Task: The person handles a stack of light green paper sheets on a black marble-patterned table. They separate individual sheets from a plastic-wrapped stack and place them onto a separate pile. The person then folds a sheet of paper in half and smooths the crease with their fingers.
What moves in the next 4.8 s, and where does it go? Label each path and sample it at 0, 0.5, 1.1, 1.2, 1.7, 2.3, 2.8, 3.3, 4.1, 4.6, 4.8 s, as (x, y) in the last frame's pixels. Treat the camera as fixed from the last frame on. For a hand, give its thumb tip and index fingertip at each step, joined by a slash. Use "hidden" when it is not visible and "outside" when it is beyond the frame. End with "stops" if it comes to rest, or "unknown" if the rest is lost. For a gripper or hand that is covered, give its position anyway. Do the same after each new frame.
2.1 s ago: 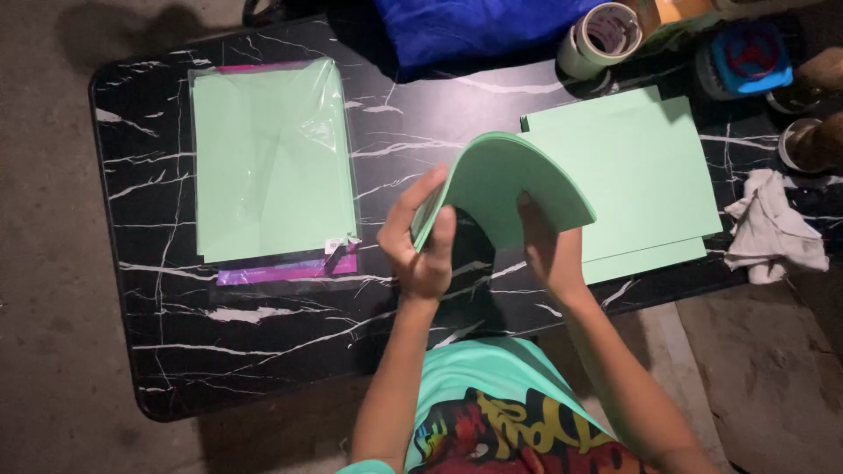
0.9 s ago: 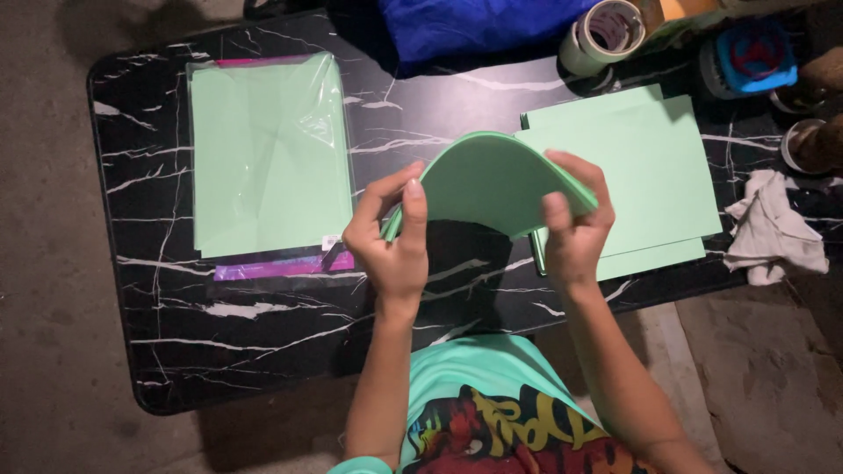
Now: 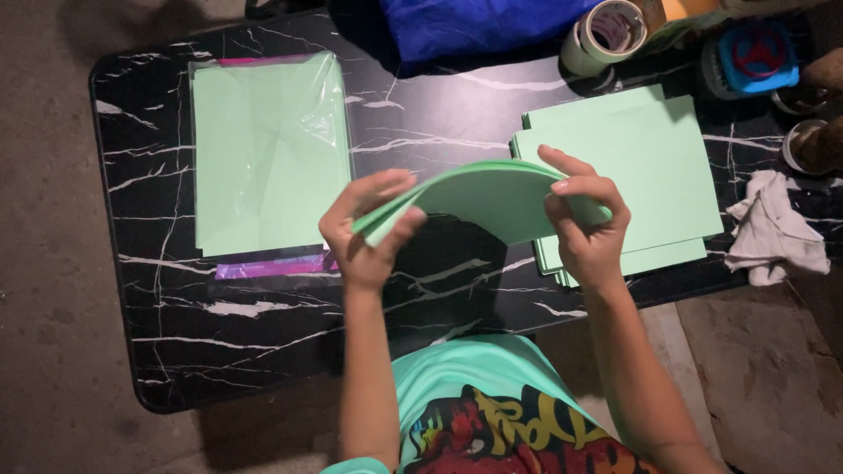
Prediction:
stack of light green paper: (481, 198) (483, 196) (472, 143) (492, 150) (490, 155) (485, 158) (470, 148) (447, 206) (439, 216) (442, 214) (449, 220)
left hand: (412, 206)/(395, 172) (417, 206)/(410, 191) (423, 208)/(419, 205) (426, 207)/(421, 207) (419, 211)/(417, 206) (422, 217)/(419, 213) (415, 226)/(403, 232) (411, 266)/(401, 274) (386, 232)/(368, 238) (392, 203)/(361, 202) (396, 208)/(368, 206)
right hand: (547, 198)/(559, 192) (518, 210)/(527, 183) (494, 220)/(494, 210) (497, 220)/(495, 209) (488, 226)/(491, 216) (497, 230)/(495, 230) (509, 239)/(507, 237) (501, 251)/(503, 225) (499, 244)/(518, 221) (493, 228)/(523, 207) (501, 221)/(518, 215)

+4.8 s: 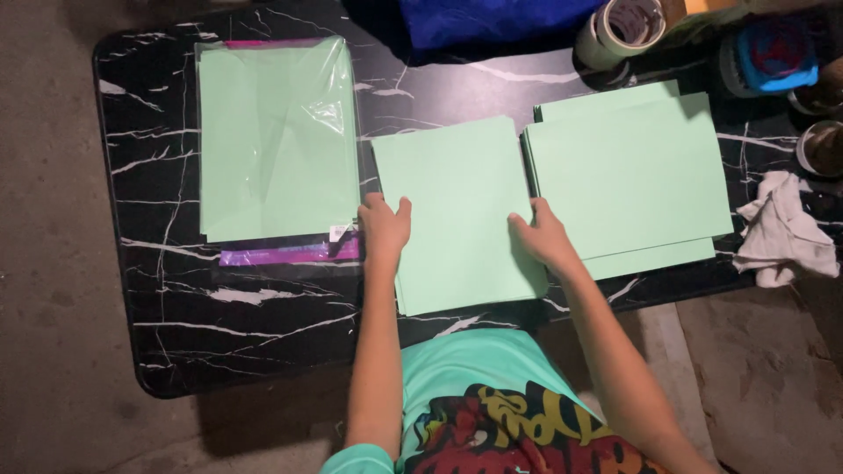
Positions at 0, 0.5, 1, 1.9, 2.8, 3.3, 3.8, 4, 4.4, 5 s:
stack of light green paper: (458, 215) (470, 181) (529, 162) (476, 214) (533, 150) (516, 139) (509, 186) (504, 179) (497, 159) (491, 152)
left hand: (405, 200)/(376, 197) (411, 181)/(396, 172) (451, 187)/(446, 177) (416, 204)/(388, 200) (425, 171)/(407, 144) (436, 160)/(427, 145) (412, 155)/(397, 128) (395, 145)/(390, 120) (426, 166)/(410, 162) (437, 193)/(431, 188)
right hand: (512, 218)/(529, 212) (539, 207)/(540, 183) (538, 216)/(548, 189) (524, 222)/(532, 204) (548, 181)/(562, 162) (558, 175)/(561, 178) (590, 187)/(601, 138) (630, 173)/(596, 153) (539, 187)/(550, 172) (505, 208)/(508, 200)

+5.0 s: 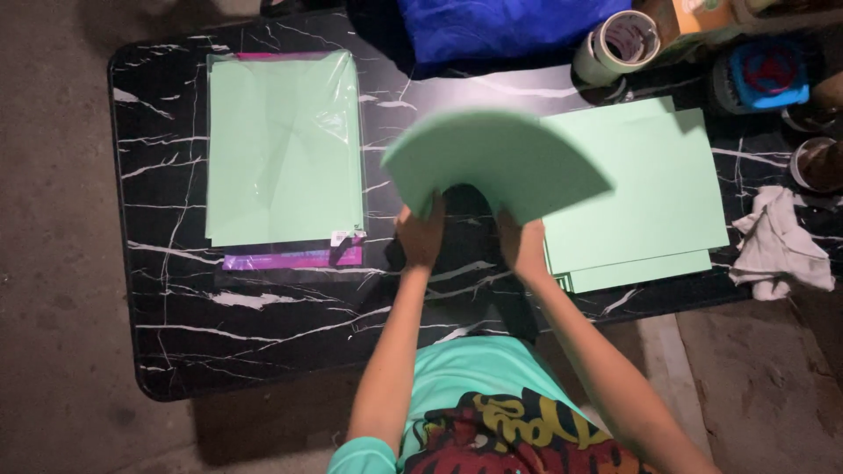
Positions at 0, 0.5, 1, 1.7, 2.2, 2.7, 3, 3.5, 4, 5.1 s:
stack of light green paper: (490, 155) (456, 209) (455, 209) (523, 140) (549, 106) (491, 190) (487, 197) (496, 216) (483, 210) (649, 186)
left hand: (438, 195)/(431, 190) (422, 269)/(415, 260) (428, 272)/(396, 250) (472, 226)/(464, 219) (505, 201)/(495, 183) (451, 245)/(440, 236) (462, 242)/(442, 235) (453, 239)/(429, 223) (431, 244)/(420, 243) (615, 253)/(598, 233)
right hand: (504, 211)/(507, 203) (512, 260)/(508, 255) (530, 255)/(531, 226) (598, 197)/(597, 176) (599, 202)/(619, 165) (543, 222)/(537, 214) (536, 229)/(534, 215) (549, 222)/(552, 189) (534, 222)/(530, 212) (725, 203)/(714, 198)

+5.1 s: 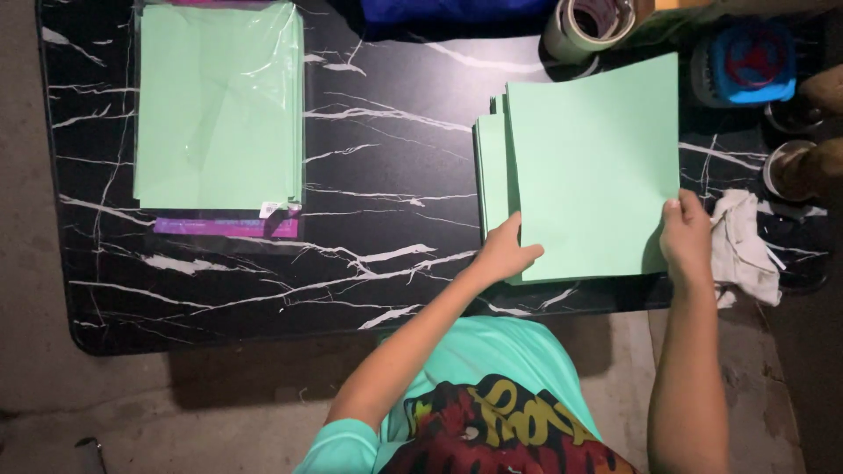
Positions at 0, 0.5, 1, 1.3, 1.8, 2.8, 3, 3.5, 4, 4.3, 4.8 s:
stack of light green paper: (593, 174) (582, 176) (577, 178) (580, 180) (579, 184) (560, 181) stops
light green paper sheet: hidden hidden hidden hidden hidden hidden hidden hidden (211, 126) (220, 137) (157, 218)
left hand: (538, 246)/(529, 222) (524, 245)/(515, 240) (515, 230)/(502, 247) (514, 222)/(503, 235) (513, 223)/(508, 231) (457, 228)/(449, 206) (315, 253)/(314, 239) (203, 272)/(204, 260) (197, 218)/(204, 228) (206, 232)/(213, 237) (69, 298)/(70, 293)
right hand: (671, 199)/(663, 192) (660, 201)/(655, 193) (653, 202)/(660, 187) (644, 208)/(660, 190) (651, 204)/(659, 192) (643, 206)/(683, 186) (601, 197)/(630, 175) (512, 203)/(527, 180) (462, 225)/(468, 210) (444, 221)/(448, 208) (429, 212)/(430, 203)

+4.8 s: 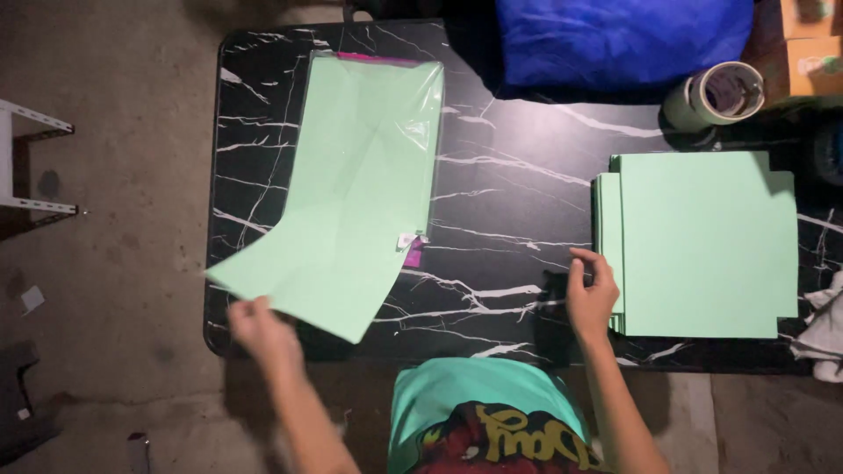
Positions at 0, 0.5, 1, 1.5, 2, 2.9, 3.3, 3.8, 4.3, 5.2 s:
light green paper sheet: (336, 237) (419, 235) (528, 227) (510, 237) (516, 249) (520, 252) (520, 252) hidden hidden hidden
light green paper sheet: hidden (378, 159) (378, 159) (378, 159) (379, 166) (399, 268) (540, 257) (522, 258) (515, 253) (515, 253)
light green paper sheet: hidden hidden hidden hidden hidden hidden (384, 143) (384, 143) (384, 143) (371, 236)
left hand: (260, 297)/(257, 292) (421, 279)/(365, 223) (355, 242)/(345, 202) (339, 222)/(334, 207) (337, 235)/(333, 222) (361, 325)/(377, 308) (511, 184)/(503, 175) (506, 184)/(500, 172) (333, 243)/(330, 222) (340, 269)/(346, 270)
right hand: (575, 260)/(574, 252) (492, 297)/(486, 285) (597, 193)/(604, 184) (575, 200)/(582, 182) (573, 200)/(577, 180) (576, 203)/(581, 187) (583, 204)/(584, 200) (564, 206)/(573, 194) (564, 199)/(569, 198) (569, 202)/(574, 202)

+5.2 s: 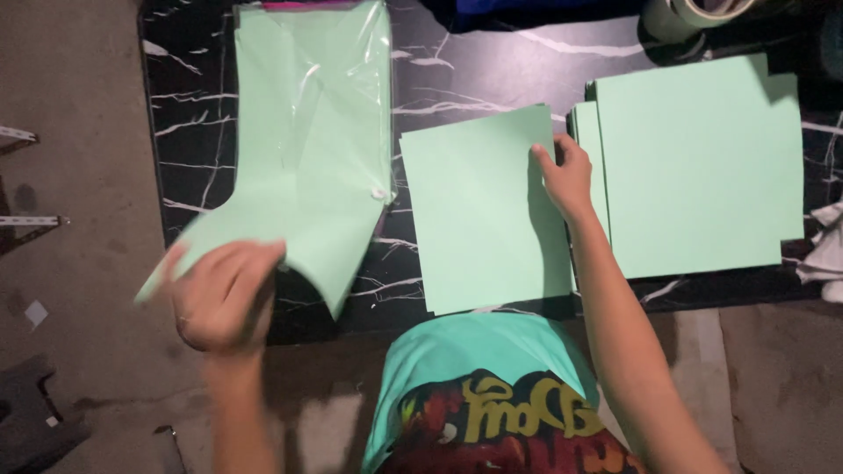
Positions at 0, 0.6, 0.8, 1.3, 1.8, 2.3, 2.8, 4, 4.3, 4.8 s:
light green paper sheet: (292, 211) (458, 207) (485, 202) (482, 197) (482, 197) (482, 197) (482, 197) (482, 197) (482, 197) hidden
light green paper sheet: hidden (304, 103) (304, 103) (304, 103) (304, 103) (304, 103) (305, 111) (385, 245) (460, 210) (479, 204)
left hand: (269, 249)/(274, 250) (449, 108)/(454, 95) (466, 124)/(467, 101) (279, 215)/(272, 195) (319, 198)/(325, 198) (316, 202)/(324, 185) (313, 197)/(311, 202) (286, 198)/(289, 176) (455, 105)/(458, 103) (333, 153)/(334, 128)
right hand: (535, 148)/(541, 147) (550, 133)/(543, 137) (548, 134)/(544, 132) (533, 151)/(532, 136) (532, 152)/(532, 135) (533, 152)/(532, 136) (537, 150)/(537, 137) (540, 152)/(538, 140) (543, 148)/(540, 147) (526, 157)/(533, 139)

